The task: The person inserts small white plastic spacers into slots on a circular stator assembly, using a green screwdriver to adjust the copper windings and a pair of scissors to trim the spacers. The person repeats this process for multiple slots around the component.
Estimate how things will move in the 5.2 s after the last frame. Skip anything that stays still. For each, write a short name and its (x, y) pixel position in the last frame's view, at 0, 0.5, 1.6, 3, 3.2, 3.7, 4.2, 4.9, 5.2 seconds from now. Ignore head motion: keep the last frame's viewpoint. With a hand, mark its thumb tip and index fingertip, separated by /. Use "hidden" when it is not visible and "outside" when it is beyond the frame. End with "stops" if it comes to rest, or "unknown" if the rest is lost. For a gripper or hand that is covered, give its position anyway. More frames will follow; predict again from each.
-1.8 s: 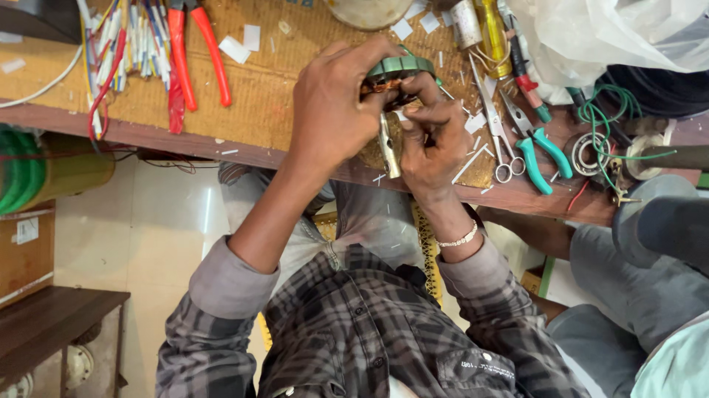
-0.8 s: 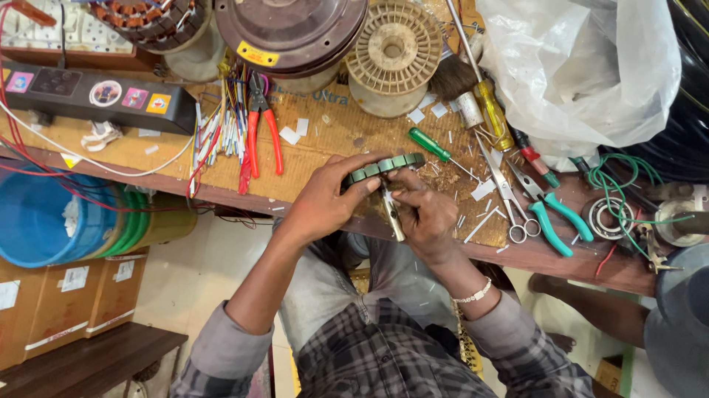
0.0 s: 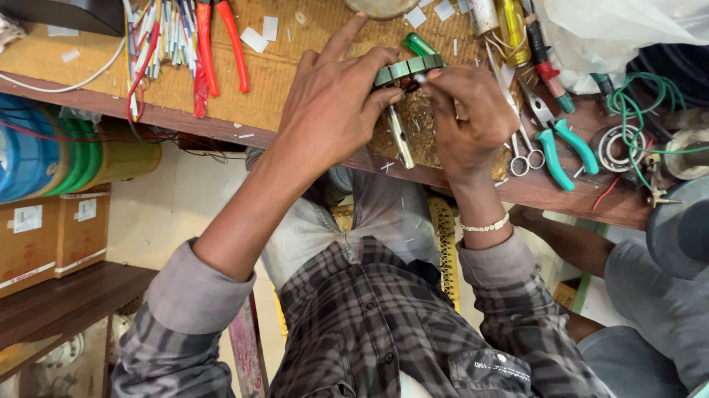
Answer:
green stator with copper windings and shaft: (401, 75) (402, 78) (410, 78) (408, 61) (407, 62) (402, 67) (385, 104) (390, 99) (411, 85)
small white plastic spacer: (419, 78) (416, 84) (412, 87) (405, 74) (405, 76) (404, 81) hidden hidden hidden
left hand: (396, 98)/(391, 59) (397, 99)/(392, 59) (397, 93)/(391, 67) (397, 87)/(389, 57) (397, 90)/(391, 51) (391, 86)/(390, 53) (377, 126)/(381, 74) (401, 115)/(381, 80) (380, 104)/(399, 66)
right hand: (426, 79)/(434, 78) (425, 86)/(432, 77) (424, 91)/(420, 90) (418, 77)/(412, 79) (420, 77)/(412, 79) (414, 80)/(419, 73) (391, 113)/(407, 69) (391, 117)/(408, 75) (433, 107)/(443, 98)

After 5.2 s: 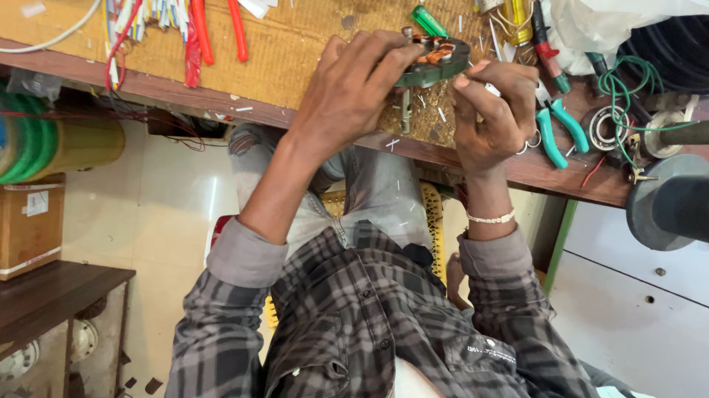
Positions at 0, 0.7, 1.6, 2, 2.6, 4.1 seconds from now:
green stator with copper windings and shaft: (421, 62) (421, 53) (419, 51) (405, 59) (396, 95) (401, 94)
small white plastic spacer: hidden (433, 54) (428, 57) (418, 67) hidden hidden
left hand: (386, 82)/(411, 41) (416, 78)/(406, 42) (397, 76)/(405, 43) (393, 80)/(391, 42) (397, 121)/(384, 73) (409, 119)/(389, 89)
right hand: (442, 85)/(454, 76) (444, 58)/(451, 53) (444, 63)/(452, 53) (414, 81)/(440, 20) (407, 118)/(421, 77) (409, 116)/(426, 83)

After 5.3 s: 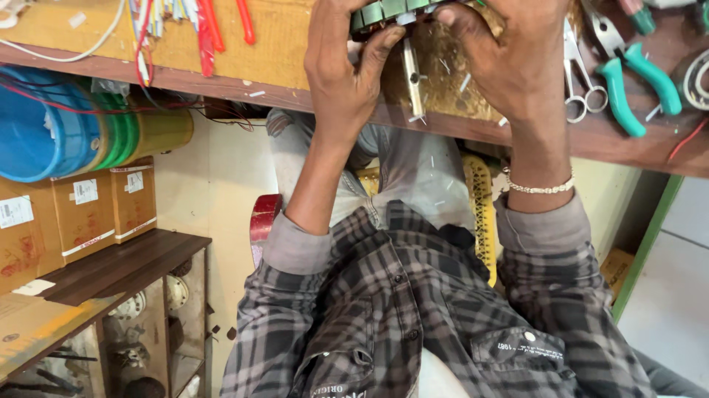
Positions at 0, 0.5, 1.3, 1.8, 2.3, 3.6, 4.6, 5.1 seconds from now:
green stator with copper windings and shaft: (403, 11) (417, 21) (409, 22) (412, 23) (415, 23) (424, 35) (409, 33) (407, 44)
small white plastic spacer: (405, 19) hidden hidden hidden hidden (436, 36) hidden hidden
left hand: (399, 24)/(369, 1) (419, 51)/(392, 9) (424, 59)/(402, 21) (428, 66)/(405, 20) (424, 63)/(403, 27) (418, 67)/(427, 20) (383, 70)/(393, 23) (400, 72)/(395, 21)

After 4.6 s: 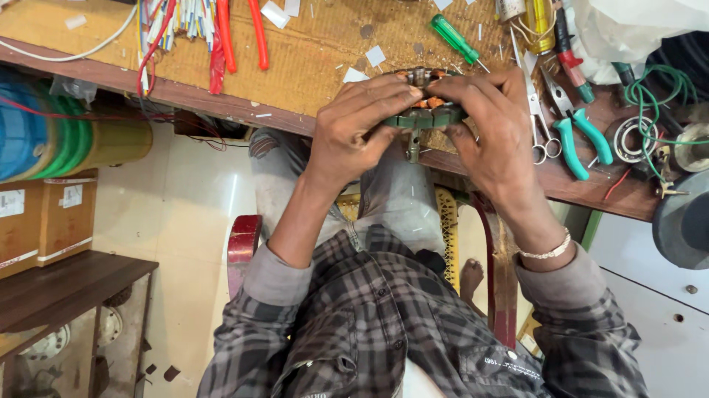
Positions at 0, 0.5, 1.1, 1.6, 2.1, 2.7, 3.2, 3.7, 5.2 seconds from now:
green screwdriver: (460, 44) (460, 44) (460, 44) (460, 44) (460, 44) (567, 161) (521, 160) (518, 164) (503, 170)
left hand: (393, 130)/(411, 96) (409, 134)/(414, 96) (431, 134)/(419, 104) (426, 129)/(418, 103) (419, 134)/(416, 103) (419, 140)/(420, 108) (419, 139)/(420, 107) (420, 140)/(421, 107) (426, 130)/(444, 101)
right hand: (448, 127)/(432, 84) (425, 131)/(439, 92) (436, 124)/(450, 97) (439, 115)/(446, 95) (491, 59)/(489, 38) (543, 152)/(567, 136) (502, 167)/(533, 154) (505, 164)/(532, 158) (468, 159)/(492, 148)

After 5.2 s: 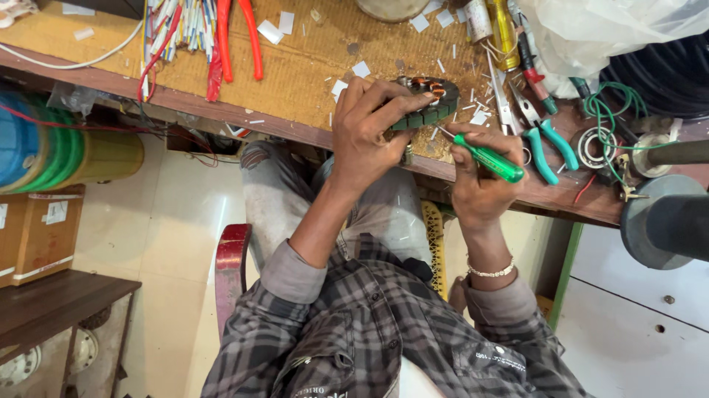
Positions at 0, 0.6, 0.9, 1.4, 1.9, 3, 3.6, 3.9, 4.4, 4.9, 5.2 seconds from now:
green stator with copper windings and shaft: (414, 104) (417, 103) (417, 96) (415, 99) (406, 62) (408, 56) (418, 84) (413, 91) (406, 89) (405, 95) (400, 100)
green screwdriver: (483, 156) (509, 112) (493, 116) (548, 121) (544, 143) (456, 78) stops
left hand: (413, 125)/(428, 95) (411, 133)/(426, 93) (406, 133)/(426, 85) (412, 132)/(424, 88) (405, 79)/(397, 46) (403, 74)/(409, 37) (403, 105)/(428, 64) (402, 98)/(422, 49) (396, 98)/(418, 81) (401, 123)/(409, 51) (385, 120)/(391, 51)
right hand: (452, 147)/(472, 137) (478, 109)/(494, 102) (461, 112)/(482, 105) (526, 118)/(523, 106) (550, 147)/(526, 121) (495, 72)/(491, 56) (439, 124)/(435, 102) (437, 130)/(421, 108) (439, 126)/(428, 118) (428, 114)/(443, 79) (414, 119)/(413, 67)

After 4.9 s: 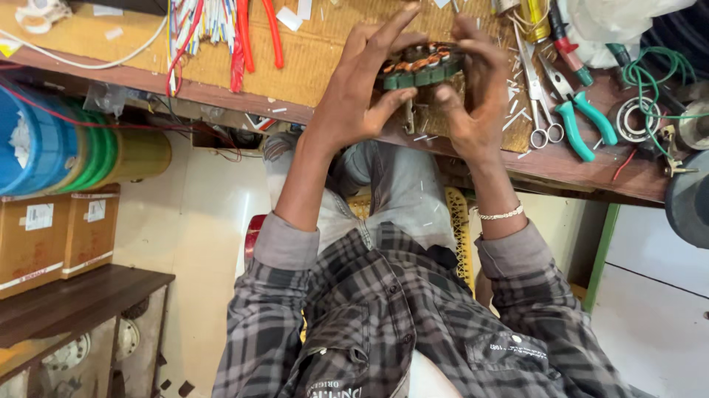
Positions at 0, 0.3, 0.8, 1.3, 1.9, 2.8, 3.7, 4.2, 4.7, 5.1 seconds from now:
steel scissors: (535, 88) (535, 88) (535, 88) (538, 82) (568, 164) (446, 181) (384, 212) (383, 205) (390, 203) (441, 161)
small white plastic spacer: hidden hidden hidden hidden (355, 119) (375, 194) (343, 171) (343, 167) (348, 164) (356, 177)
left hand: (413, 99)/(419, 20) (397, 98)/(400, 23) (389, 94)/(408, 53) (360, 109)/(340, 57) (350, 125)/(349, 114) (368, 191)/(374, 187) (336, 168)/(339, 165) (337, 163)/(340, 160) (342, 159)/(345, 156) (351, 175)/(355, 175)
right hand: (441, 89)/(457, 51) (427, 96)/(425, 40) (433, 94)/(434, 54) (551, 137)/(568, 121) (543, 186)/(552, 166) (429, 234)/(421, 206) (392, 267)/(377, 241) (391, 264)/(378, 239) (399, 257)/(394, 244) (415, 227)/(407, 200)

